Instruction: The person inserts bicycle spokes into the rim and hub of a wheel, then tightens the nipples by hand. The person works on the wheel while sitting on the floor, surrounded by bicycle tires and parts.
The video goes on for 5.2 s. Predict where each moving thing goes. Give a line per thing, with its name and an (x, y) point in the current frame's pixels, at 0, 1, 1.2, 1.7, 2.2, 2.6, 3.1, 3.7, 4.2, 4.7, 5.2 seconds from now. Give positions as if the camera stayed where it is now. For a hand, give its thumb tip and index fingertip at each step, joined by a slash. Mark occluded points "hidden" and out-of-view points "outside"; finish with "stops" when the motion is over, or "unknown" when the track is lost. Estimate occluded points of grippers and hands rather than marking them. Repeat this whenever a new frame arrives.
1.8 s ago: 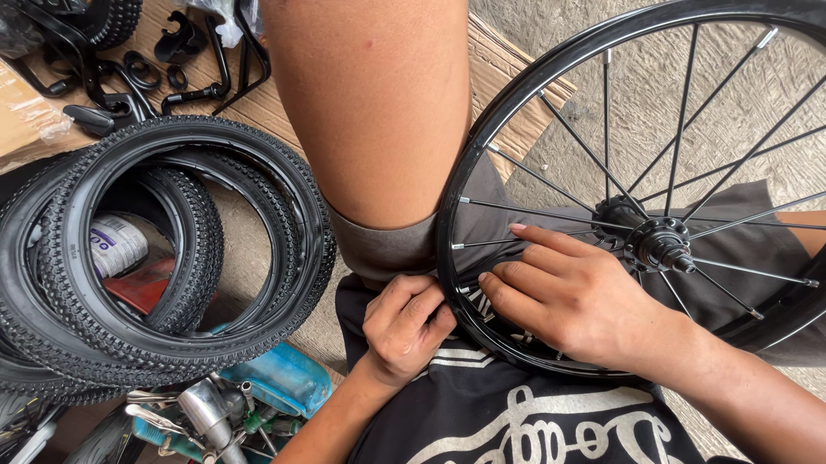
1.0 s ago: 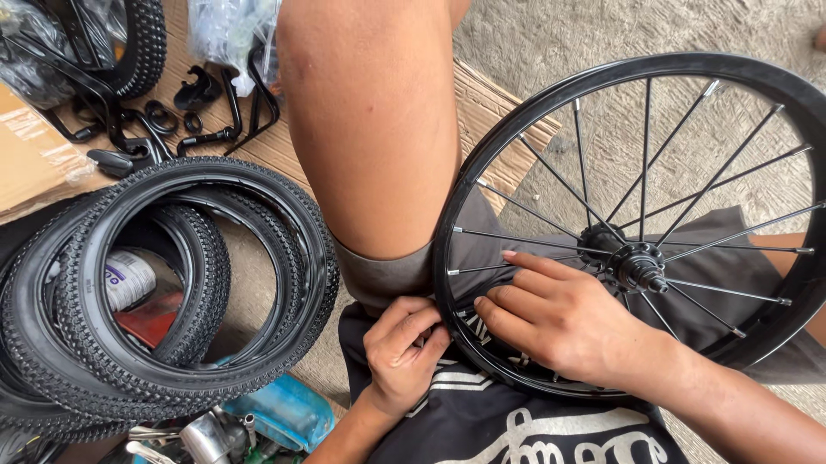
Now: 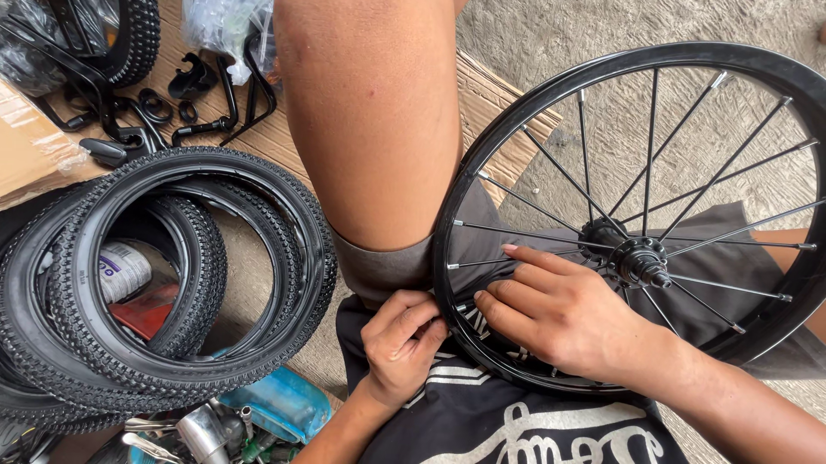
black spoked bicycle wheel: (638, 235) (636, 235) (636, 232) (637, 234) (637, 235) (646, 237) (646, 237) (645, 240) (634, 248) stops
left hand: (445, 314)/(443, 300) (445, 314)/(444, 301) (445, 313)/(443, 302) (445, 315)/(445, 302) (441, 319)/(432, 288) (467, 324)/(464, 312) (465, 320)/(462, 315) (468, 316)/(462, 301) (443, 301)/(441, 293) stops
right hand: (510, 330)/(484, 299) (509, 328)/(483, 299) (510, 329)/(483, 299) (510, 330)/(483, 300) (511, 330)/(485, 300) (515, 331)/(491, 301) (516, 327)/(497, 301) (509, 324)/(492, 298) (488, 313)/(473, 287) stops

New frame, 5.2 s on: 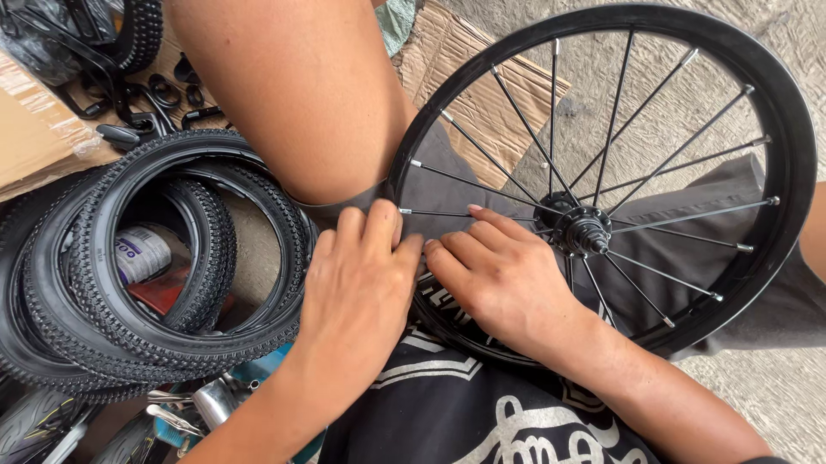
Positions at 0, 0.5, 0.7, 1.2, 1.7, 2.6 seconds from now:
black spoked bicycle wheel: (594, 205) (594, 208) (594, 208) (594, 206) (595, 207) (602, 242)
left hand: (407, 262)/(404, 256) (407, 262)/(404, 257) (409, 261)/(406, 259) (408, 265)/(406, 260) (439, 277)/(439, 245) (556, 274)/(560, 256)
right hand: (447, 272)/(434, 247) (446, 276)/(435, 250) (445, 276)/(435, 251) (446, 276)/(433, 251) (475, 294)/(459, 259) (746, 234)/outside

